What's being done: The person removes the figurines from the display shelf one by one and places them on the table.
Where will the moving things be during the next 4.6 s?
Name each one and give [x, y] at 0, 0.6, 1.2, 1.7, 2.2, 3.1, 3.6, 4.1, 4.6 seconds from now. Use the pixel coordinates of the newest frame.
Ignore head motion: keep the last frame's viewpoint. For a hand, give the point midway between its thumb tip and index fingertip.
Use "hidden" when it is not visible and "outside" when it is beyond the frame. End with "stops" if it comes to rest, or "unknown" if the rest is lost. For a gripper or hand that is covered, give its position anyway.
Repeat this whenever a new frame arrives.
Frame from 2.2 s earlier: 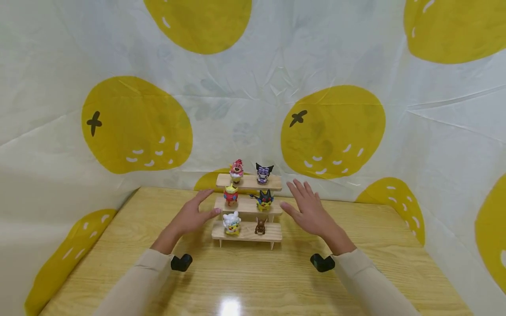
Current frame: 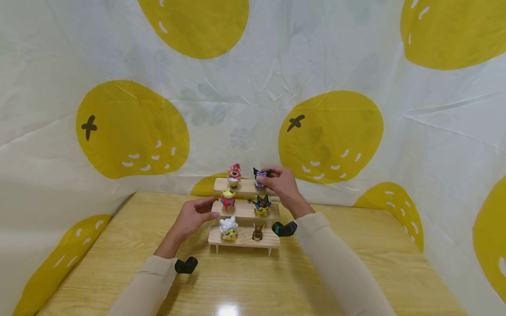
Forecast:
purple figurine with black pointed ears: [260, 178] [263, 179] [266, 180] [271, 179] [275, 178] [281, 179] [286, 180] [289, 181] [293, 182]
right hand: [263, 175] [266, 175] [270, 175] [274, 175] [278, 175] [285, 175] [290, 176] [293, 177] [298, 178]

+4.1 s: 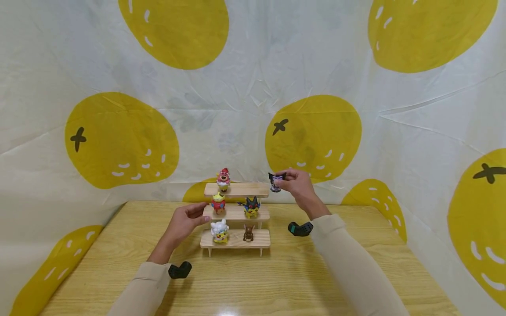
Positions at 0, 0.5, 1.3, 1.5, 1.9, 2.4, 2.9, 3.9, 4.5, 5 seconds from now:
purple figurine with black pointed ears: [276, 182] [280, 182] [287, 184] [289, 185] [293, 186] [297, 186] [301, 187] [306, 189] [309, 191] [310, 192]
right hand: [280, 178] [284, 179] [291, 181] [294, 181] [298, 182] [301, 183] [305, 183] [311, 186] [314, 188] [315, 189]

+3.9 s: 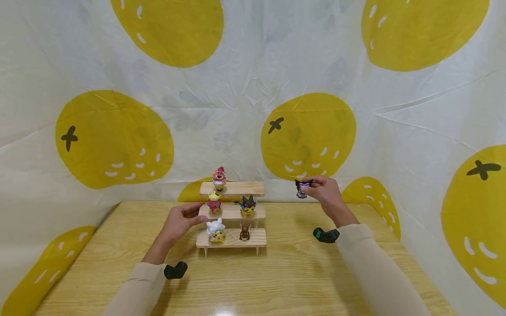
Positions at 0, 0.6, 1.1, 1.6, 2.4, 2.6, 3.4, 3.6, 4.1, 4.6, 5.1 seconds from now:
purple figurine with black pointed ears: [302, 188] [305, 189] [307, 190] [308, 192] [308, 196] [308, 196] [308, 199] [308, 200] [308, 202] [309, 205] [309, 207]
right hand: [307, 185] [310, 186] [311, 188] [312, 189] [313, 192] [313, 192] [313, 196] [312, 196] [312, 199] [313, 201] [314, 204]

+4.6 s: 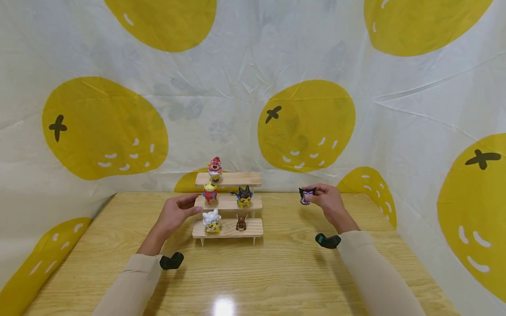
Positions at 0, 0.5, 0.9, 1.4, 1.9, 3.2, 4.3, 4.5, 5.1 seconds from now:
purple figurine with black pointed ears: [306, 196] [306, 198] [306, 200] [305, 203] [305, 204] [305, 206] stops
right hand: [310, 192] [311, 195] [310, 197] [309, 200] [309, 202] [309, 204] stops

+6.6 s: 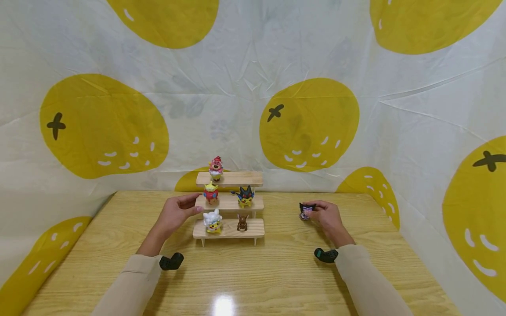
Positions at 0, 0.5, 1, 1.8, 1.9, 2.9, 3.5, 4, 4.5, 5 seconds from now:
right hand: [310, 208] [311, 208] [310, 209] [314, 201] [315, 199] [310, 186] [299, 182] [292, 179] [284, 178] [278, 177]

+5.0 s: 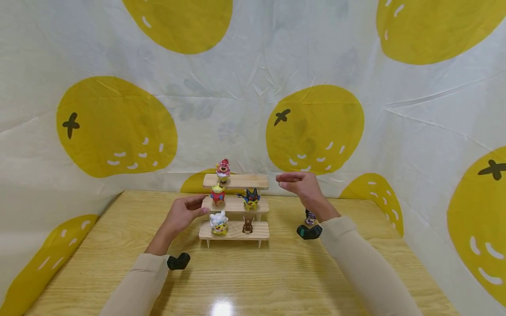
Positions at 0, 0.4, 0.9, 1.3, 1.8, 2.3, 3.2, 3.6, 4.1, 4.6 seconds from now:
right hand: [284, 181] [276, 179] [268, 177] [264, 175] [257, 174] [250, 172] [232, 169] [226, 168] stops

